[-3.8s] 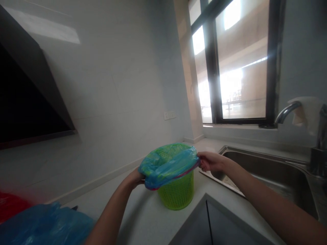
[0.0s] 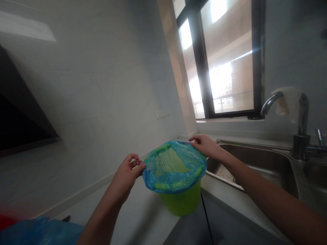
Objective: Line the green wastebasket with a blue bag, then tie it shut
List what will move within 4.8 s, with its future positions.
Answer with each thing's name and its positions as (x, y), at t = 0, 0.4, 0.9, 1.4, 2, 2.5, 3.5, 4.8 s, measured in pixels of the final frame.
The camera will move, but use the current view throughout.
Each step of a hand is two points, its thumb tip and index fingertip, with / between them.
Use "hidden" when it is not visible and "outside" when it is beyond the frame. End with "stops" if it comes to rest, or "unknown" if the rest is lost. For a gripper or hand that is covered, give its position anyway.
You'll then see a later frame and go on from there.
blue drawstring trash bag: (174, 167) (170, 168) (167, 170) (167, 166) (172, 163) (169, 163) (157, 164) (164, 153)
green plastic wastebasket: (179, 184) (176, 187) (174, 188) (173, 183) (176, 179) (174, 182) (171, 184) (171, 184)
left hand: (149, 164)/(140, 160) (146, 166)/(135, 161) (137, 164)/(136, 163) (147, 166)/(148, 168) (146, 158)/(146, 164) (143, 159)/(140, 167) (116, 154)/(112, 155) (118, 159)/(115, 157)
right hand: (191, 144)/(189, 143) (188, 143)/(184, 140) (198, 158)/(203, 163) (193, 156)/(195, 159) (192, 142)/(193, 138) (189, 139)/(188, 132) (187, 142)/(186, 136) (204, 124)/(207, 124)

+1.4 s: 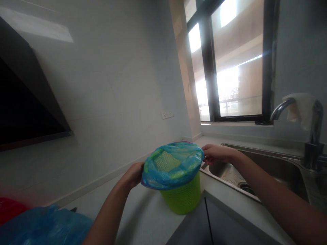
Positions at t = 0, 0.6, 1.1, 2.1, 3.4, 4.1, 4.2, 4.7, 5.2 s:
blue drawstring trash bag: (173, 165) (177, 163) (175, 162) (165, 163) (171, 152) (172, 155) stops
left hand: (153, 164)/(154, 166) (152, 157)/(152, 162) (150, 157)/(147, 165) (126, 151)/(122, 151) (126, 155)/(125, 153) (132, 155)/(130, 156) (131, 156)/(128, 159) (138, 157)/(135, 157) (134, 157)/(134, 157)
right hand: (199, 157)/(201, 161) (198, 143)/(200, 139) (196, 140)/(196, 134) (194, 143)/(193, 137) (212, 126)/(214, 127) (203, 133)/(205, 133) (205, 131)/(206, 132) (211, 129)/(213, 127) (206, 134)/(211, 132)

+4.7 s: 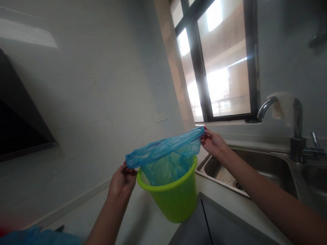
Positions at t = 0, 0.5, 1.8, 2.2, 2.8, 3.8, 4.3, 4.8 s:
left hand: (130, 165)/(126, 165) (126, 164)/(125, 165) (134, 168)/(124, 159) (133, 169)/(128, 165) (126, 160)/(119, 154) (123, 157)/(117, 150) (126, 162)/(123, 159) (130, 160)/(122, 155)
right hand: (202, 130)/(205, 128) (198, 135)/(202, 133) (194, 141)/(199, 139) (199, 134)/(201, 128) (198, 134)/(199, 133) (196, 148)/(197, 132) (204, 133)/(204, 131) (198, 140)/(201, 133)

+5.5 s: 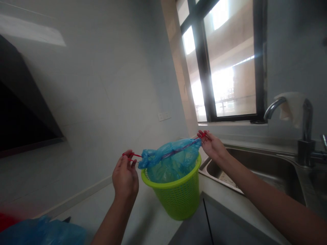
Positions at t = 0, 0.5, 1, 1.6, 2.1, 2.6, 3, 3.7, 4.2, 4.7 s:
blue drawstring trash bag: (170, 160) (172, 168) (175, 170) (173, 169) (174, 168) (173, 167) (172, 169) (172, 167) (170, 157) (173, 162)
left hand: (127, 155)/(128, 153) (160, 145)/(162, 151) (169, 147)/(169, 152) (171, 147)/(167, 150) (172, 148)/(167, 146) (166, 145)/(164, 147) (168, 149)/(168, 149) (165, 150)/(164, 148) (145, 148)/(140, 146) (153, 145)/(151, 144)
right hand: (204, 132)/(206, 133) (173, 138)/(172, 142) (167, 151)/(167, 157) (169, 143)/(174, 153) (171, 141)/(175, 151) (173, 150)/(169, 151) (177, 148)/(168, 150) (170, 147)/(170, 153) (188, 134)/(188, 135) (180, 137)/(183, 137)

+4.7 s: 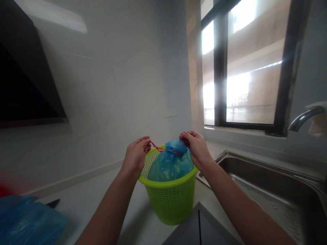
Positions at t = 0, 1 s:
left hand: (152, 140)/(149, 138) (167, 144)/(165, 140)
right hand: (182, 136)/(186, 137) (171, 146)/(166, 144)

